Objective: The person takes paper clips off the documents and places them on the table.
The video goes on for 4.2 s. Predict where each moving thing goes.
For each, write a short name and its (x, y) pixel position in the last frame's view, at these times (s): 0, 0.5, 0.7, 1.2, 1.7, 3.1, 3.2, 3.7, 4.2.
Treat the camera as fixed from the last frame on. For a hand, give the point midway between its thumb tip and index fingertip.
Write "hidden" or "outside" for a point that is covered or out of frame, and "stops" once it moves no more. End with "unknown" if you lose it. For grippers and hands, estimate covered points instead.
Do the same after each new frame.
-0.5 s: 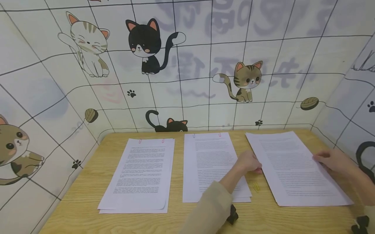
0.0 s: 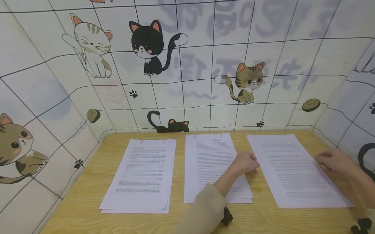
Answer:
left hand: (260, 164) (254, 163) (250, 163) (238, 161) (221, 156) (186, 152) (187, 152) (189, 154) (189, 154)

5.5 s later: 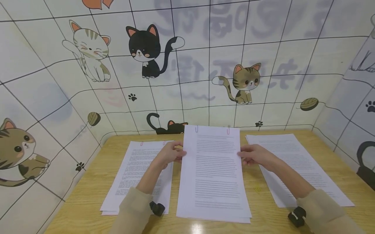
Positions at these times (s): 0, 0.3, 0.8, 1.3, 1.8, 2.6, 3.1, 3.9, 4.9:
printed paper stack: (213, 171) (212, 170) (212, 169) (210, 168) (206, 169) (203, 173) (204, 175) stops
pink paper clip: (228, 131) (229, 129) (227, 124) (226, 123) (226, 125) (235, 136) (237, 138) (239, 138) (242, 136)
blue paper clip: (196, 129) (195, 127) (191, 125) (187, 125) (185, 127) (193, 131) (195, 133) stops
left hand: (189, 151) (187, 150) (187, 152) (185, 154) (181, 155) (182, 156) (183, 157) stops
right hand: (240, 153) (238, 153) (238, 151) (237, 150) (235, 145) (240, 136) (242, 137) (244, 136) (247, 134)

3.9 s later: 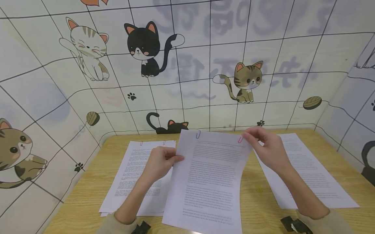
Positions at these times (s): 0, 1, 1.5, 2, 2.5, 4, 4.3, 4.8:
printed paper stack: (207, 178) (206, 178) (204, 177) (203, 176) (201, 175) (199, 168) stops
pink paper clip: (241, 138) (244, 136) (250, 136) (252, 136) (253, 139) (255, 165) (256, 170) (257, 180)
blue paper clip: (198, 135) (197, 134) (194, 132) (191, 131) (188, 130) (182, 124) stops
left hand: (185, 159) (185, 159) (182, 158) (180, 157) (179, 155) (175, 152) stops
right hand: (246, 136) (249, 134) (255, 131) (257, 131) (257, 136) (256, 160) (257, 166) (258, 175)

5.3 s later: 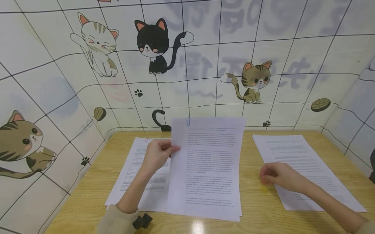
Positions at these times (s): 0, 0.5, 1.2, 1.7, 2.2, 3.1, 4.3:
blue paper clip: (188, 122) (188, 122) (187, 122) (188, 121) (188, 122) (192, 124) (203, 129)
left hand: (182, 148) (181, 148) (181, 148) (181, 148) (181, 148) (184, 150) (189, 152)
right hand: (263, 179) (262, 179) (265, 169) (263, 158) (260, 149) (253, 137) (229, 134)

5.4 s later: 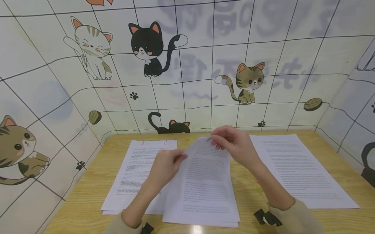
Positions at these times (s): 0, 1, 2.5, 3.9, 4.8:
printed paper stack: (203, 179) (203, 183) (201, 183) (197, 173) (196, 168)
blue paper clip: (209, 138) (211, 139) (223, 130) (234, 133) (241, 143)
left hand: (189, 158) (190, 159) (187, 158) (180, 151) (177, 147)
right hand: (215, 138) (217, 137) (229, 128) (240, 132) (246, 141)

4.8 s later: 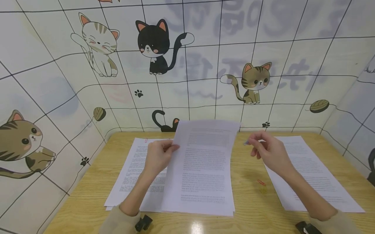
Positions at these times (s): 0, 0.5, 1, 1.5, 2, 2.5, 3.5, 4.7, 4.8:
printed paper stack: (200, 167) (200, 162) (200, 161) (200, 160) (201, 160) (201, 160) (202, 159) (205, 158) (206, 158)
blue paper clip: (246, 143) (252, 152) (254, 163) (255, 173) (257, 181) stops
right hand: (251, 142) (255, 149) (255, 160) (256, 170) (256, 177) (257, 180) (262, 159) (246, 144) (245, 144)

